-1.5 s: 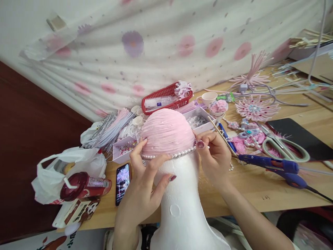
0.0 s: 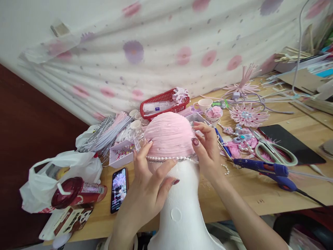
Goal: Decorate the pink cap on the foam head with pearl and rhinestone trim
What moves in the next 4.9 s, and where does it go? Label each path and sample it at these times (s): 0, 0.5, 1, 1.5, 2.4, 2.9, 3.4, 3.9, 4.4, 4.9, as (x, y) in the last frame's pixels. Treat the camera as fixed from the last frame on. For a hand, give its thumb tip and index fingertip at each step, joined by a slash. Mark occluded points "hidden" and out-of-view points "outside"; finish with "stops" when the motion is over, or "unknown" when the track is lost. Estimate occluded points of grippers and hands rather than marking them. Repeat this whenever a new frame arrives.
white foam head with pink cap: (176, 179) (176, 177) (176, 181) (174, 180) (172, 183) (169, 186) (166, 188) stops
string of white pearls: (186, 159) (186, 157) (189, 160) (184, 153) (184, 153) (184, 153) (180, 161) stops
left hand: (166, 174)/(174, 160) (167, 172)/(174, 157) (167, 174)/(171, 159) (151, 172)/(144, 183) (78, 175)/(79, 204) (115, 164)/(123, 163) (160, 174)/(151, 165) (159, 176)/(151, 165) (159, 178)/(156, 166) (163, 179)/(167, 165)
right hand: (190, 140)/(194, 129) (181, 143)/(187, 121) (177, 126)/(175, 113) (159, 124)/(155, 121) (154, 127)/(151, 123) (149, 131)/(148, 125) (146, 133)/(144, 127) (144, 135)/(143, 129) stops

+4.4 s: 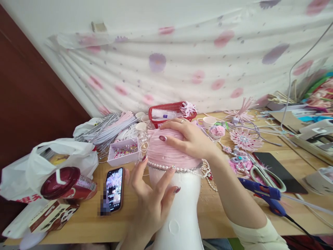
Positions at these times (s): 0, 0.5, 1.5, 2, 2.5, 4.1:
string of white pearls: (186, 170) (187, 169) (189, 164) (189, 164) (189, 164) (197, 175)
left hand: (166, 182)/(172, 168) (173, 183)/(180, 170) (130, 163)/(135, 171) (173, 205)/(161, 180) (151, 243)/(167, 237) unknown
right hand: (162, 137)/(158, 131) (161, 137)/(158, 131) (161, 134)/(157, 131) (165, 131)/(161, 129) (181, 128)/(174, 126) (202, 184)/(200, 190)

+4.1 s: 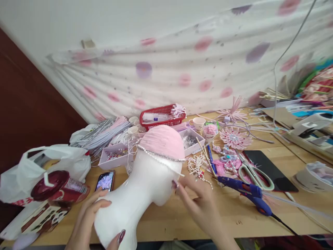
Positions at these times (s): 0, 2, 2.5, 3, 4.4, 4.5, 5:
blue hot glue gun: (246, 190) hidden (200, 181) (203, 183) (221, 195) (223, 196) (215, 189)

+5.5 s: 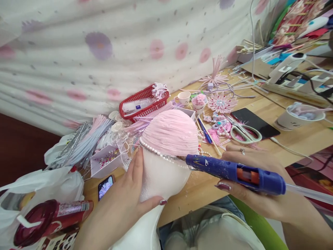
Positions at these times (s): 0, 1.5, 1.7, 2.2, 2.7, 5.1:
white foam head with pink cap: (159, 178) (155, 178) (154, 177) (152, 176) (151, 175) (151, 173)
blue hot glue gun: (239, 174) (242, 172) (243, 169) (238, 168) (238, 169) (247, 148)
left hand: (158, 193)/(141, 149) (153, 191)/(132, 149) (153, 191)/(132, 149) (150, 190)/(130, 148) (149, 188)/(130, 150) (145, 185)/(128, 148)
right hand: (211, 180)/(230, 183) (219, 177)/(238, 181) (220, 176)/(234, 179) (218, 174)/(227, 178) (219, 174)/(237, 180) (235, 149)/(235, 148)

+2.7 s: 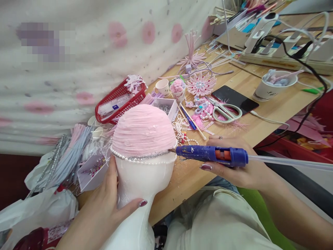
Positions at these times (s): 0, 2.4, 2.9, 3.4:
white foam head with pink cap: (138, 177) (140, 174) (138, 176) (131, 178)
blue hot glue gun: (214, 155) (228, 127) (211, 144) (221, 144)
left hand: (137, 190)/(111, 156) (135, 188)/(110, 155) (133, 185)/(110, 154) (133, 183)/(105, 153)
right hand: (197, 165)/(215, 167) (217, 132)/(218, 130) (210, 156)/(206, 144) (220, 154)/(216, 148)

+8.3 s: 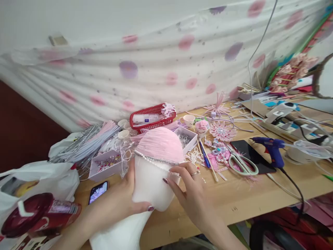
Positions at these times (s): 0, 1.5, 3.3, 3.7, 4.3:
string of white pearls: (168, 170) (172, 161) stops
left hand: (147, 201)/(130, 159) (148, 203)/(130, 159) (139, 201)/(125, 161) (138, 200)/(126, 160) (142, 200)/(126, 162)
right hand: (171, 177)/(172, 175) (181, 161)/(183, 167) (178, 160)/(179, 162) (176, 160)/(180, 164) (177, 161)/(181, 164)

